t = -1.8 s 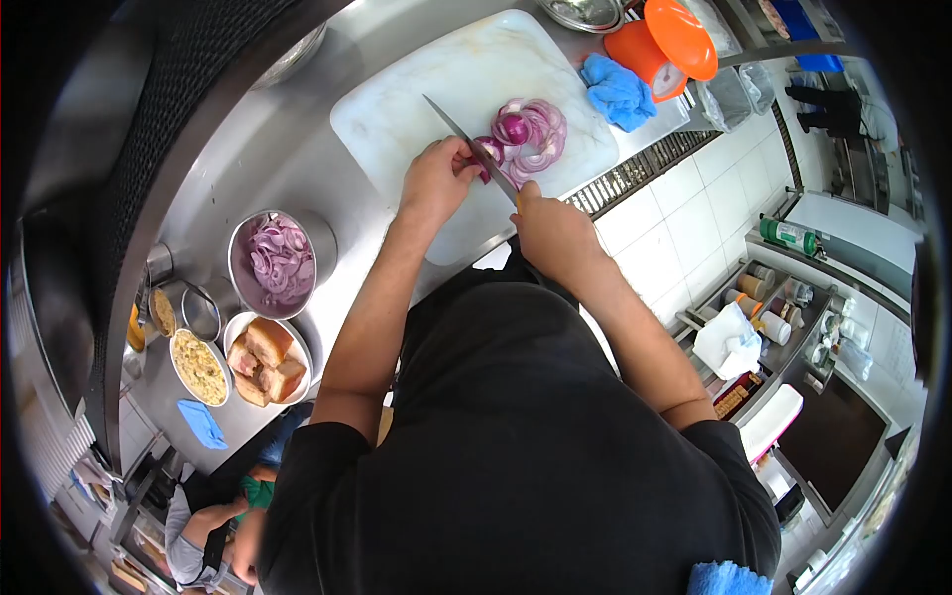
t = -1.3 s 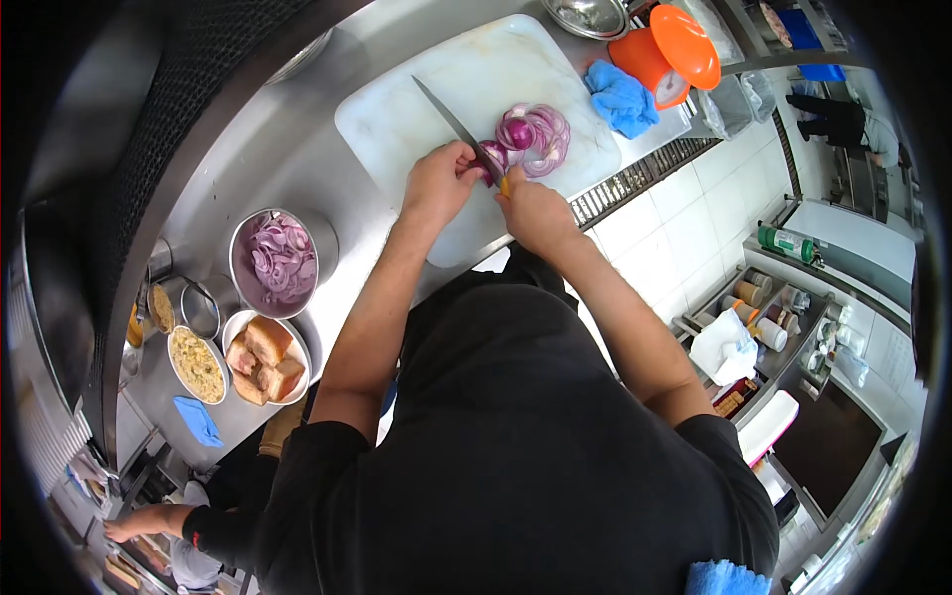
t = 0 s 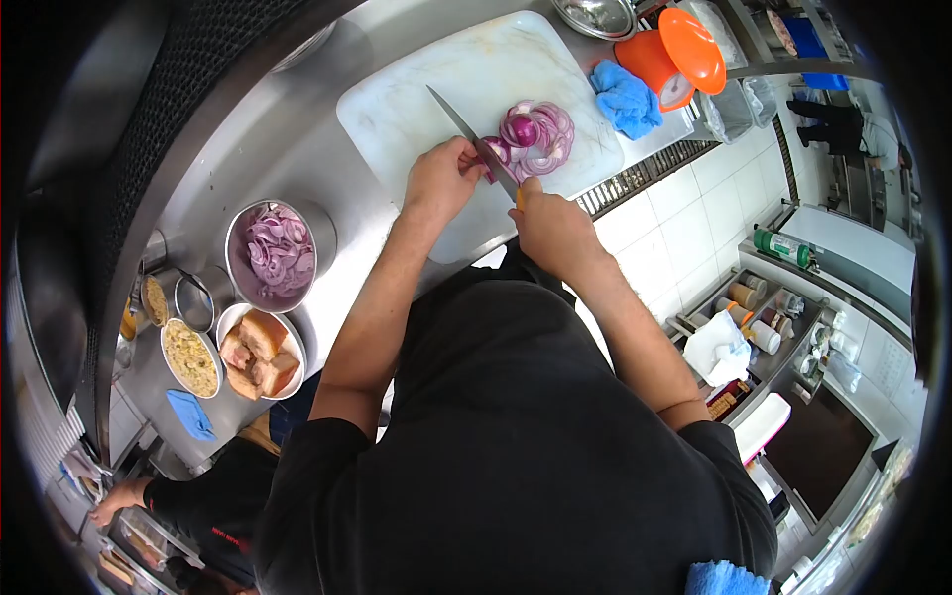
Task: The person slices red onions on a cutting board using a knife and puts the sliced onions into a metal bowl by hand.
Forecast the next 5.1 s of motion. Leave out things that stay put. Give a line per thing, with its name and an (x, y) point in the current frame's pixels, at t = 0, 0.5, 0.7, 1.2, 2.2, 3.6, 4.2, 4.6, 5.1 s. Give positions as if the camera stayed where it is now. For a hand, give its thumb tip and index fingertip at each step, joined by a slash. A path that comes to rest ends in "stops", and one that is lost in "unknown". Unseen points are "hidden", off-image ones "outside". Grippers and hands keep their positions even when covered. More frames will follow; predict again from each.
knife with yellow handle: (482, 149) (477, 147) (472, 143) (464, 136) (494, 197) (489, 150) (491, 151) (484, 146) (483, 150)
left hand: (482, 168)/(472, 157) (480, 169)/(471, 159) (478, 168)/(469, 159) (478, 167)/(468, 158) (512, 147)/(498, 119) (486, 182)/(473, 151) stops
right hand: (515, 216)/(533, 203) (512, 214)/(530, 203) (508, 211)/(525, 200) (500, 203)/(517, 193) (510, 234)/(525, 217) (520, 203)/(533, 189) (521, 210)/(539, 195) (521, 211)/(538, 197) (529, 214)/(541, 206)

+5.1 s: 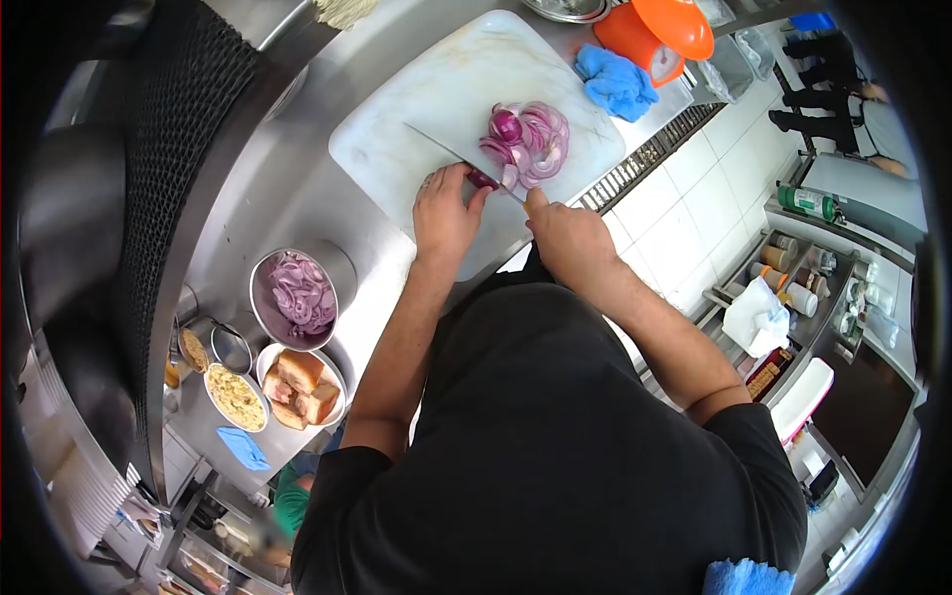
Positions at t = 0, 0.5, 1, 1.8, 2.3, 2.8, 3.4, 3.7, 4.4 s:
knife with yellow handle: (476, 167) (457, 152) (459, 159) (460, 162) (453, 154) (463, 162) (454, 155) (454, 151) (459, 159)
right hand: (534, 223)/(545, 213) (516, 196)/(521, 187) (528, 216)/(531, 206) (519, 218)/(532, 204) (507, 204)/(520, 191) (520, 215)/(532, 200) (506, 212)/(522, 198) (507, 203)/(521, 190) (514, 216)/(527, 201)

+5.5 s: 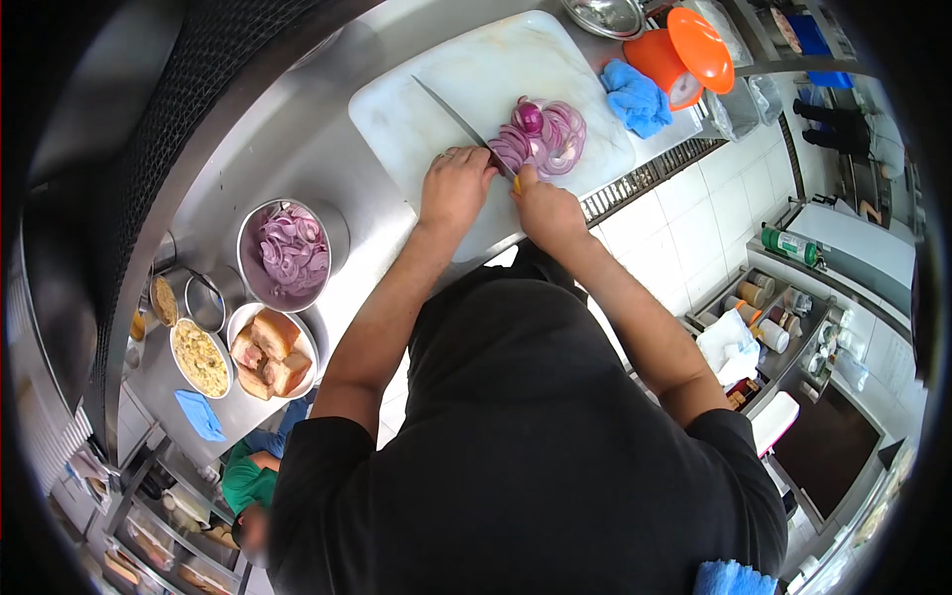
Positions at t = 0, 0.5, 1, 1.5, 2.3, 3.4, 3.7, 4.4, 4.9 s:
knife with yellow handle: (474, 135) (498, 151) (505, 155) (497, 150) (493, 138) (514, 138) (492, 135) (481, 129) (481, 136)
small purple onion core: (528, 118) (528, 118) (528, 118) (528, 118) (528, 118) (485, 163) stops
left hand: (491, 172)/(483, 164) (468, 153)/(469, 138) (491, 139)/(490, 131) (494, 165)/(495, 163) (476, 162)/(477, 156) (494, 175)/(482, 139) (486, 171)/(481, 147) stops
right hand: (515, 196)/(530, 183) (537, 213)/(552, 199) (540, 218)/(556, 207) (535, 211)/(552, 198) (531, 199)/(547, 191) (545, 194)/(559, 180) (528, 193)/(545, 182) (518, 188)/(535, 175) (516, 197)/(534, 185)

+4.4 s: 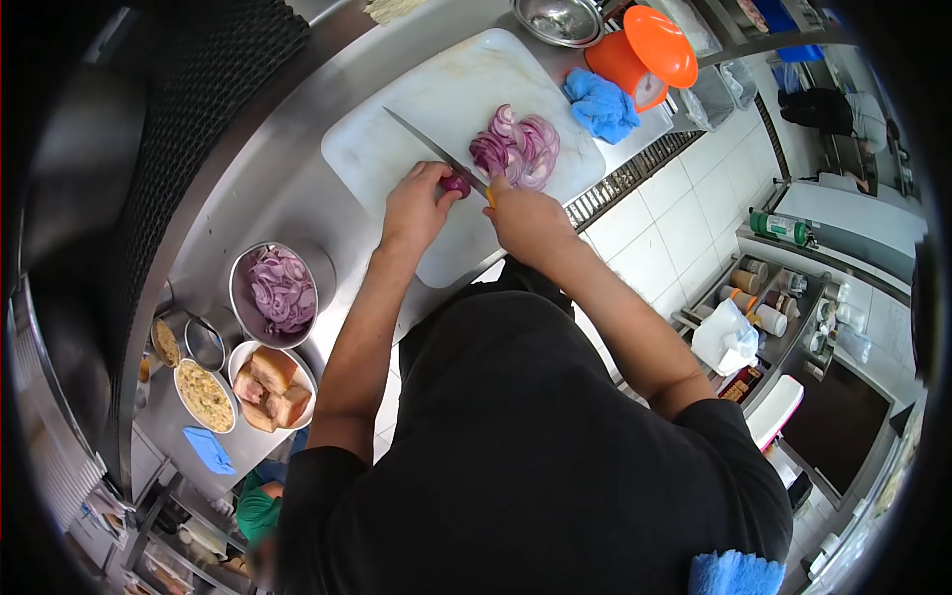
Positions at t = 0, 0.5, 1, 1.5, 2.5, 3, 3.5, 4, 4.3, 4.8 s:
right hand: (487, 212)/(503, 197) (487, 221)/(503, 206) (479, 218)/(494, 206) (474, 212)/(487, 201) (488, 213)/(503, 200) (503, 230)/(520, 214) (493, 223)/(507, 212) stops

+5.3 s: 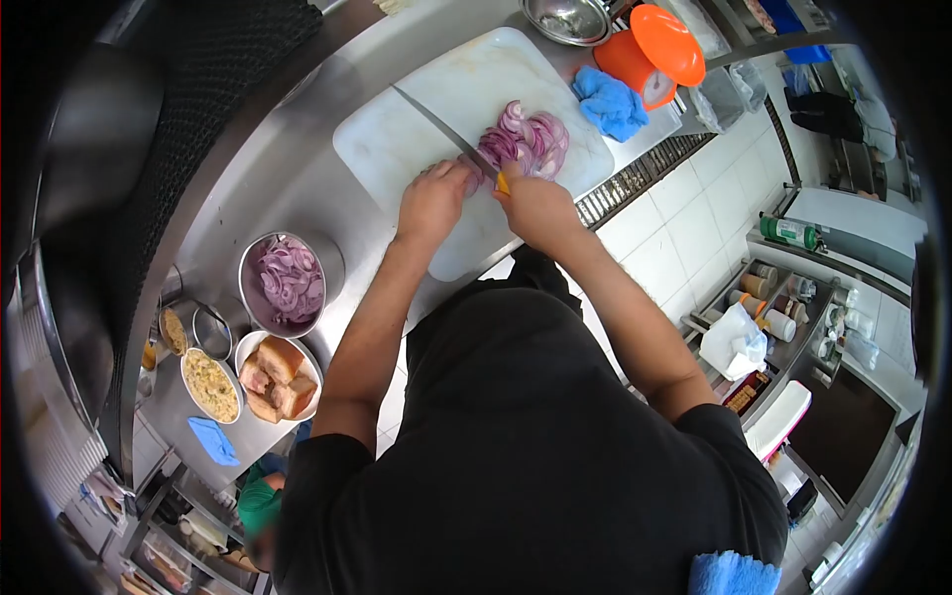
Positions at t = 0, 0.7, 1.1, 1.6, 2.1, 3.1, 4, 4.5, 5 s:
knife with yellow handle: (460, 141) (523, 200) (508, 205) (527, 250) (629, 228) (555, 225) (353, 310) (467, 255) (563, 214)
bunch of red onion slices: (501, 147) (501, 147) (501, 147) (501, 147) (501, 147) (496, 149) (271, 269) (308, 242) hidden
metal bowl of sliced onions: (289, 283) (289, 283) (289, 283) (289, 283) (289, 283) (289, 283) (289, 283) (305, 267) (335, 244)
left hand: (462, 183)/(465, 172) (533, 187)/(521, 113) (531, 173)/(528, 102) (493, 145)/(454, 102) (539, 161)/(483, 131) (514, 158)/(505, 146) (262, 276)/(248, 276) (311, 238)/(288, 232) (345, 217)/(330, 200)
right hand: (497, 196)/(514, 182) (549, 222)/(555, 213) (548, 246)/(558, 232) (561, 245)/(573, 231) (644, 266)/(638, 275) (572, 248)/(576, 256) (388, 323)/(409, 308) (525, 285)/(540, 284) (603, 256)/(608, 249)

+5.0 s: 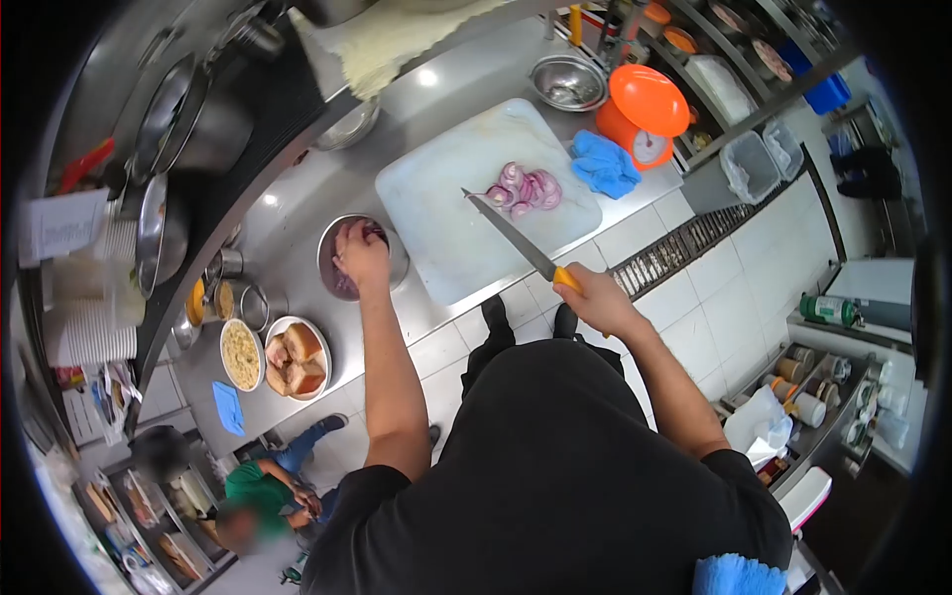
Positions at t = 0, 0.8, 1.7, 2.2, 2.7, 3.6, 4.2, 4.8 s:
knife with yellow handle: (527, 248) (608, 238) (520, 240) (422, 277) (574, 238) (452, 264) (481, 221) (489, 217)
bunch of red onion slices: (525, 189) (525, 189) (500, 187) (336, 239) hidden hidden hidden hidden
left hand: (369, 237)/(361, 223) (514, 202)/(493, 177) (506, 187)/(502, 180) (341, 229)/(327, 232) (378, 224)/(366, 215) (358, 229)/(324, 226) (370, 251)/(364, 234) (360, 255)/(355, 241)
right hand: (559, 286)/(571, 284) (626, 277)/(626, 284) (526, 266)/(535, 273) (455, 297)/(467, 286) (589, 278)/(591, 286) (494, 288)/(501, 289) (522, 242)/(534, 231) (539, 246)/(538, 224)

